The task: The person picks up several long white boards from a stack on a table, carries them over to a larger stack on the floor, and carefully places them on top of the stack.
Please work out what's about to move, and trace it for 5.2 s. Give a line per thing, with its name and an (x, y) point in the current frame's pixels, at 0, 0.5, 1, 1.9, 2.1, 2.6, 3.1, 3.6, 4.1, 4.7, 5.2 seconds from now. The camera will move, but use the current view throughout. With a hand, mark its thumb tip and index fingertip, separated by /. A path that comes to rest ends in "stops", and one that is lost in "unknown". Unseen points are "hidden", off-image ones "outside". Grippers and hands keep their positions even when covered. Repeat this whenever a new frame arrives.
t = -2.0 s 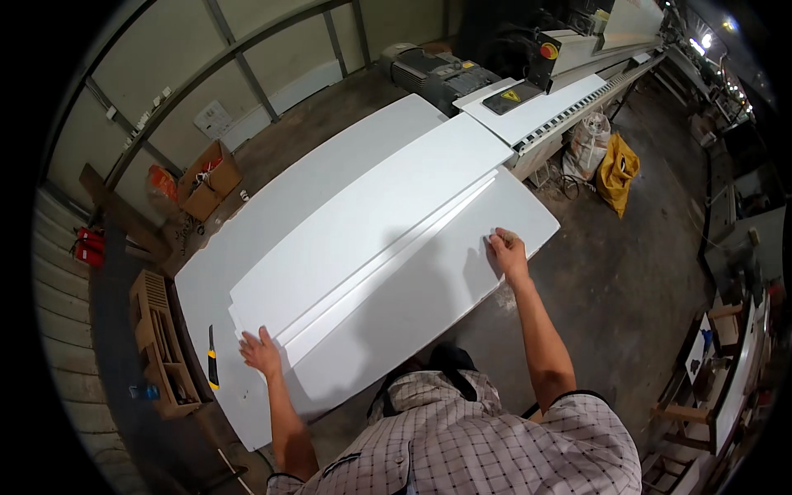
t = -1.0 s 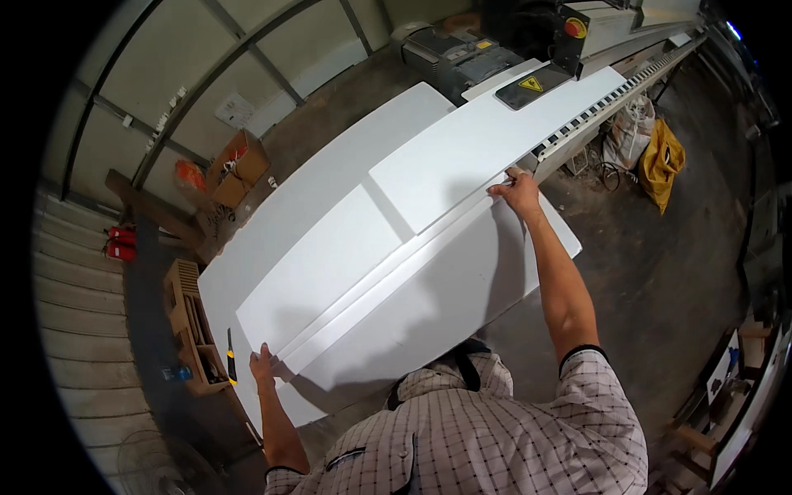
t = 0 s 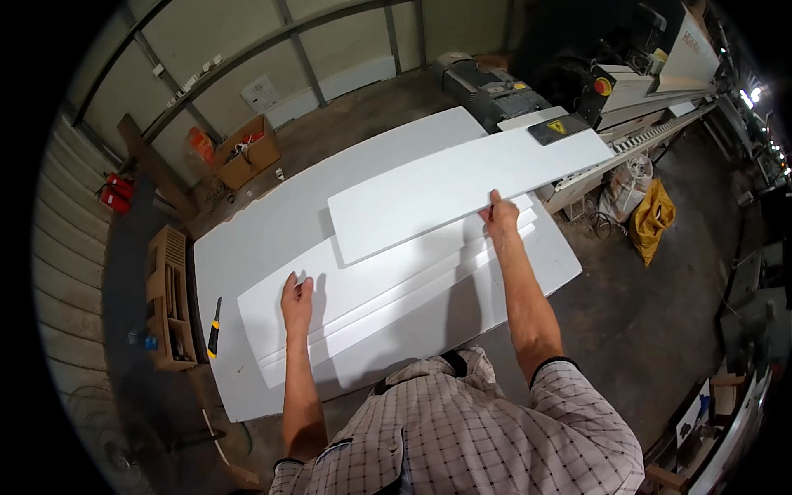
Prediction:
stack of long white boards: (377, 285) (377, 285) (348, 269) (415, 361) (408, 376) (364, 378) (297, 345) (320, 331) (312, 347) (336, 366) (304, 316)
long white board: (470, 183) (405, 243) (336, 260) hidden hidden hidden hidden hidden hidden hidden hidden
left hand: (308, 281)/(294, 275) (292, 314)/(266, 317) (253, 330)/(250, 344) (238, 341)/(235, 349) (236, 333)/(232, 338) (213, 356)/(200, 332) (214, 365)/(201, 340) (227, 358)/(209, 336) (202, 368)/(213, 347) (211, 388)/(219, 367) (213, 337)/(212, 324)
right hand: (492, 191)/(492, 197) (413, 290)/(410, 299) (498, 173)/(511, 173) (555, 312)/(550, 331) (554, 315)/(549, 332) (596, 253)/(575, 234) (604, 253)/(577, 239) (618, 234)/(602, 226) (621, 246)/(607, 231) (637, 265)/(630, 249) (615, 230)/(597, 221)

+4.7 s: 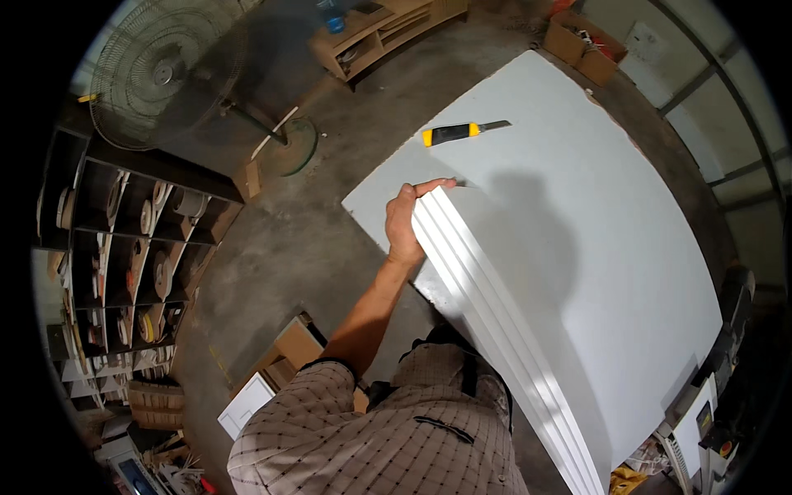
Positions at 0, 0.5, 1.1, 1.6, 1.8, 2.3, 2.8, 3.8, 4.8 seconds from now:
stack of long white boards: (514, 334) (580, 311) (574, 303) (545, 325) (541, 305) (551, 302) (547, 339) (570, 385) (592, 405)
long white board: (681, 369) (681, 369) (681, 369) (681, 369) (681, 369) (681, 369) (681, 369) (681, 369) (689, 393)
left hand: (409, 185)/(448, 184) (486, 158)/(494, 142) (504, 173)/(510, 142) (493, 256)/(549, 156) outside/(655, 468) (367, 425)/(577, 419) (575, 239)/(581, 184) (398, 131)/(437, 125) (694, 327)/(683, 311)
right hand: outside (636, 493)/(641, 475) (642, 488)/(647, 469) (626, 494)/(633, 478) (625, 490)/(631, 475) outside/(633, 483) outside/(629, 472) (611, 494)/(621, 471) (613, 471)/(618, 450)

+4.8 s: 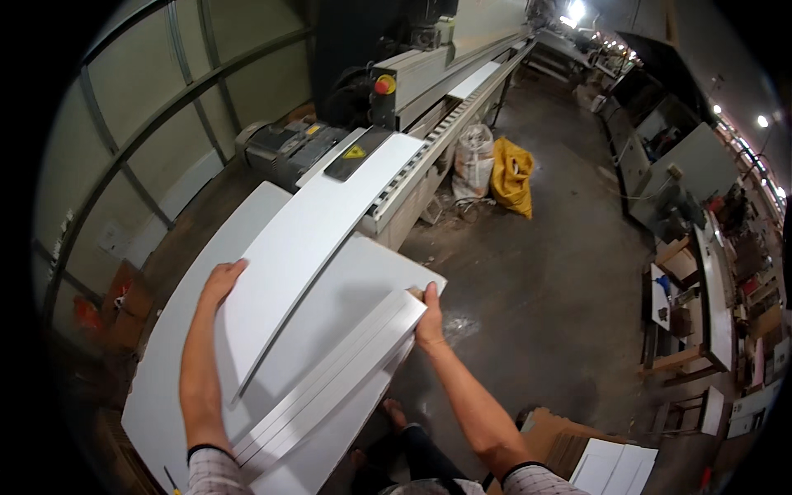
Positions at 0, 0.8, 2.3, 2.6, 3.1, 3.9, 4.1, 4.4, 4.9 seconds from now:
stack of long white boards: (334, 384) (309, 406) (256, 445) (253, 445) (263, 438) (274, 431) (289, 429) (301, 433) (322, 491)
long white board: (297, 241) (245, 361) hidden hidden hidden hidden hidden hidden hidden
left hand: (244, 264)/(242, 277) (182, 410)/(171, 422) outside outside outside outside outside outside (149, 466)/(164, 454)
right hand: (433, 285)/(404, 293) (444, 274)/(414, 274) (474, 255)/(437, 253) (473, 243)/(440, 241) (478, 250)/(439, 248) (471, 266)/(430, 263) (473, 261)/(424, 265) (462, 265)/(419, 268) (558, 405)/(543, 397)

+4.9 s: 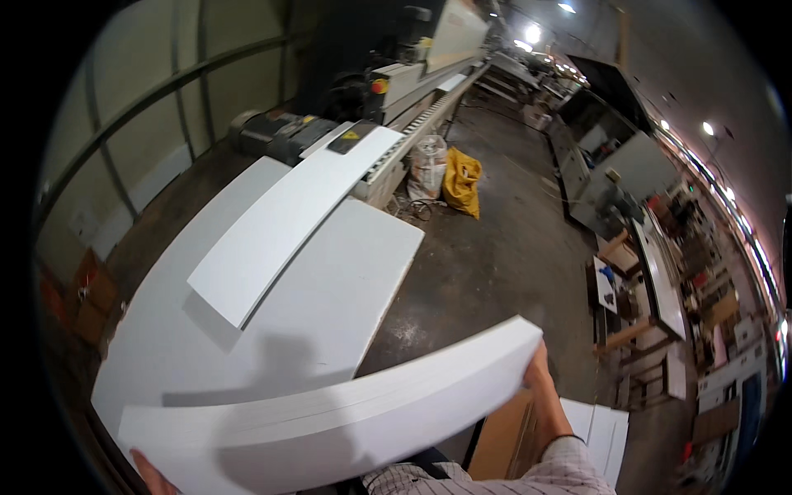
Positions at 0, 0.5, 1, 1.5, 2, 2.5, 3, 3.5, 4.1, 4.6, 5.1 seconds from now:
stack of long white boards: (340, 427) outside outside outside outside outside outside outside outside outside outside
left hand: (127, 441)/(144, 428) (342, 382)/(335, 390) outside outside outside outside outside outside outside outside outside
right hand: (533, 331)/(519, 329) outside unknown

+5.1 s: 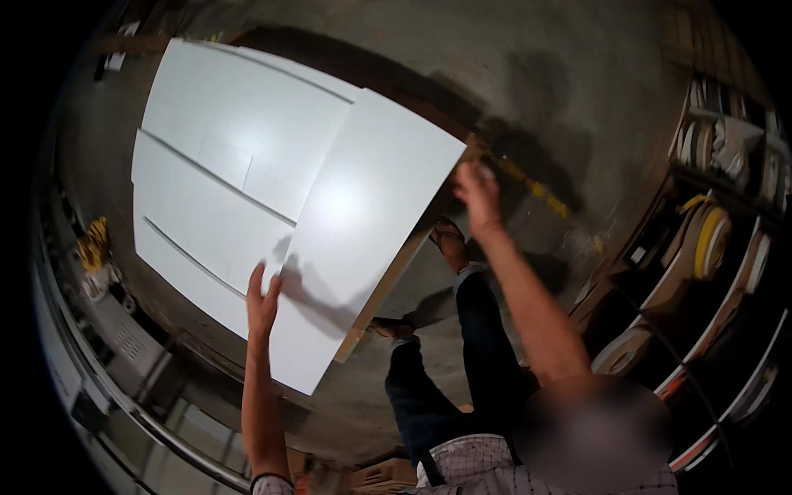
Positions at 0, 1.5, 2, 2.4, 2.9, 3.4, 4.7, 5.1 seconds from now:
stack of long white boards: (353, 229) (340, 223) (338, 246) (307, 306) (311, 330) (305, 338) (317, 317) (317, 317)
left hand: (278, 278)/(261, 263) (332, 209)/(313, 210) (349, 192)/(335, 193) (316, 248)/(280, 260) (314, 357)/(322, 345) (307, 360)/(320, 350) (416, 417)/(421, 414) (344, 402)/(347, 394)
right hand: (465, 167)/(464, 164) (428, 163)/(427, 177) (451, 146)/(445, 152) (435, 200)/(445, 208) (270, 338)/(268, 316) (270, 349)/(270, 336) (399, 376)/(410, 372) (383, 367)/(396, 359)

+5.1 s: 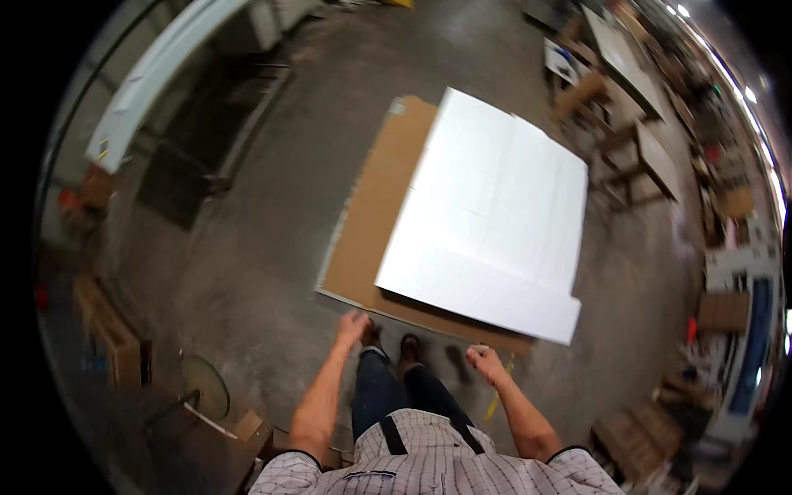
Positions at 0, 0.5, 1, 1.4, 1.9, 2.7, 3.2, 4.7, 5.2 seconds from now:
stack of long white boards: (476, 291) (487, 300) (491, 302) (490, 302) (484, 299) (484, 296) (480, 295) (480, 295) hidden
left hand: (364, 315)/(359, 313) (382, 269)/(368, 266) (386, 266)/(375, 269) (386, 268)/(374, 266) (388, 267)/(374, 266) (409, 260)/(398, 257) (348, 382)/(350, 387) (179, 153)/(186, 155) (186, 34)/(191, 39)
right hand: (469, 352)/(469, 359) (567, 349)/(573, 351) (570, 337)/(569, 341) (571, 338)/(570, 342) (572, 337)/(569, 339) (582, 343)/(593, 345) (454, 385)/(466, 375) (294, 157)/(297, 164) (298, 94)/(300, 98)

